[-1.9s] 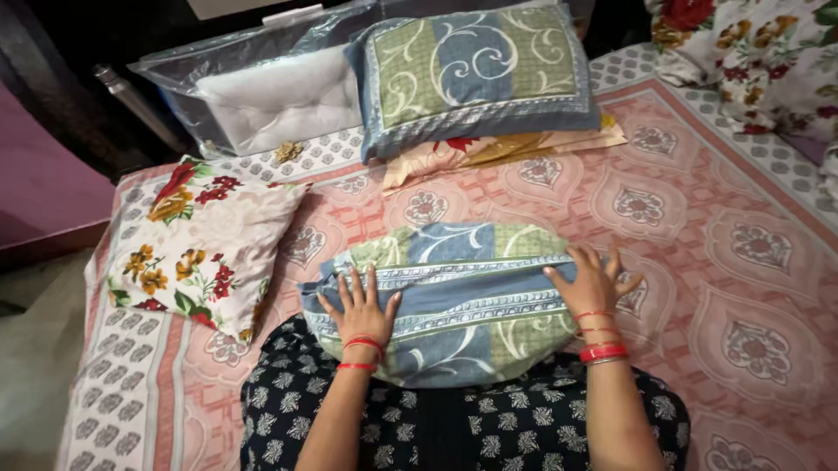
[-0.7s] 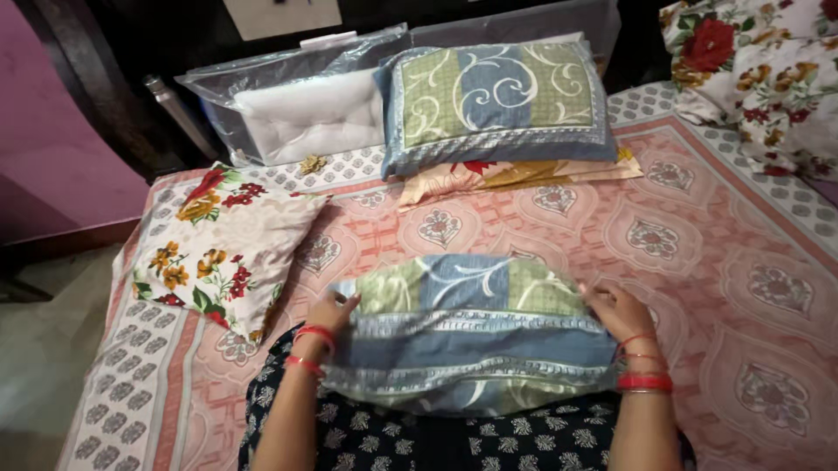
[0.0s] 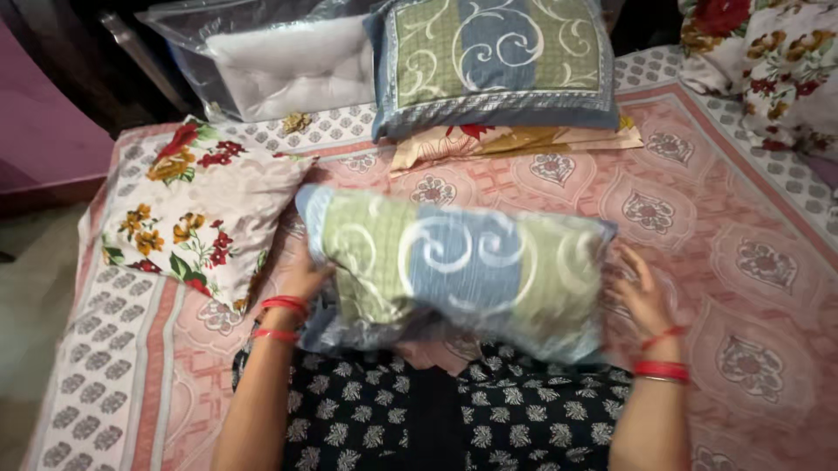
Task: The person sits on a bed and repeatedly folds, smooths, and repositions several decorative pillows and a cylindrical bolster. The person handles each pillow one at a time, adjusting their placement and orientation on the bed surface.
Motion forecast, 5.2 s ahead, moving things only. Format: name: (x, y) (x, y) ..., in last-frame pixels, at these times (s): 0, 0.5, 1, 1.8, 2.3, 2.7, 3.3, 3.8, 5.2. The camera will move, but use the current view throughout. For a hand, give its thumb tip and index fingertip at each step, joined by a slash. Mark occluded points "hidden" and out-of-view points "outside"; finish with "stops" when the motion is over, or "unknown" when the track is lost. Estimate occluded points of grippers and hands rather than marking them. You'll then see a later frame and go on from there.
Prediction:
blue and green swirl-patterned pillow: (458, 275) (444, 285) (445, 292) (448, 282) (441, 291) (436, 288) (442, 280) (461, 261) (450, 276)
left hand: (339, 267)/(309, 236) (373, 306)/(340, 258) (347, 287)/(336, 274) (334, 265)/(325, 268) (341, 278)/(326, 266) (330, 277)/(319, 273) (348, 261)/(334, 264) (369, 294)/(349, 273) (448, 282)/(443, 246)
right hand: (618, 281)/(623, 249) (467, 273)/(477, 240) (401, 257)/(409, 227) (331, 238)/(346, 204) (470, 244)/(489, 225) (462, 243)/(479, 229) (557, 269)/(568, 269) (554, 265)/(585, 232) (466, 293)/(473, 258)

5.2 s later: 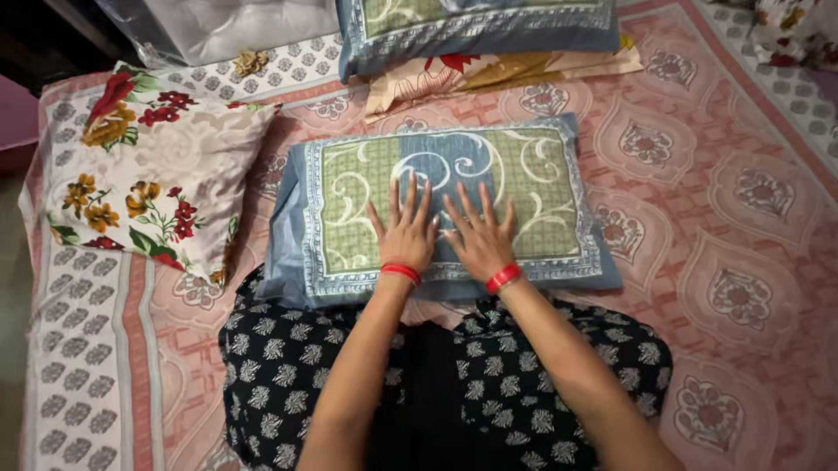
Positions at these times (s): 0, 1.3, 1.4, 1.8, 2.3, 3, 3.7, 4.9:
blue and green swirl-patterned pillow: (439, 212) (461, 204) (455, 211) (445, 225) (451, 223) (444, 209) (444, 209) (451, 181)
left hand: (437, 218)/(428, 180) (325, 157)/(333, 139) (305, 127)/(315, 108) (440, 191)/(430, 145) (348, 231)/(321, 216) (367, 182)/(346, 161) (330, 241)/(308, 233) (332, 221)/(310, 211)
right hand: (455, 228)/(461, 191) (641, 143)/(629, 126) (654, 123)/(637, 104) (495, 181)/(507, 145) (577, 222)/(603, 210) (519, 164)/(538, 147) (431, 254)/(441, 217) (594, 234)/(626, 214)

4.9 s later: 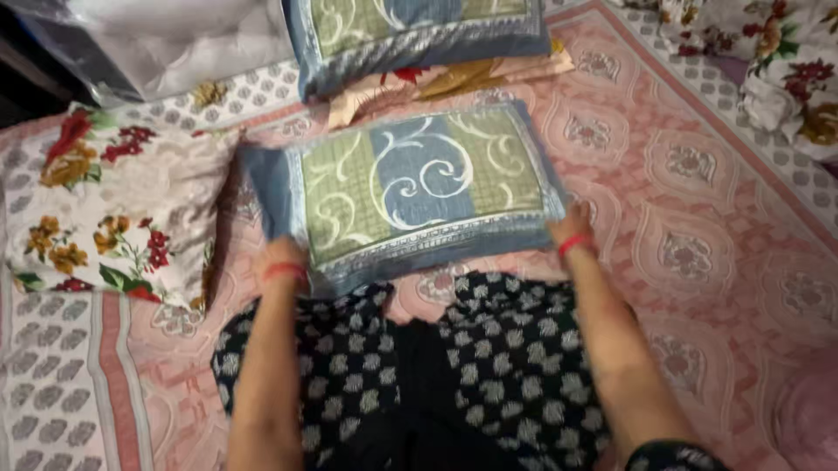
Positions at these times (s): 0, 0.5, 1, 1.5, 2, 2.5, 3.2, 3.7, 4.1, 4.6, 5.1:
blue and green swirl-patterned pillow: (412, 190) (406, 190) (407, 177) (418, 188) (409, 193) (418, 186) (410, 220) (410, 220) (410, 220) (410, 220) (403, 223)
left hand: (307, 240)/(284, 235) (412, 262)/(414, 225) (414, 229)/(410, 180) (420, 283)/(419, 250) (283, 335)/(251, 298) (320, 236)/(303, 236) (340, 263)/(318, 227) (352, 232)/(327, 207) (343, 192)/(322, 175) (375, 176)/(370, 160) (303, 238)/(273, 241)
right hand: (545, 220)/(568, 199) (464, 263)/(469, 212) (455, 226)/(451, 175) (478, 270)/(478, 221) (508, 225)/(523, 206) (537, 193)/(547, 193) (435, 231)/(438, 193) (496, 218)/(502, 199) (457, 173)/(463, 154) (391, 173)/(393, 158) (496, 179)/(512, 173)

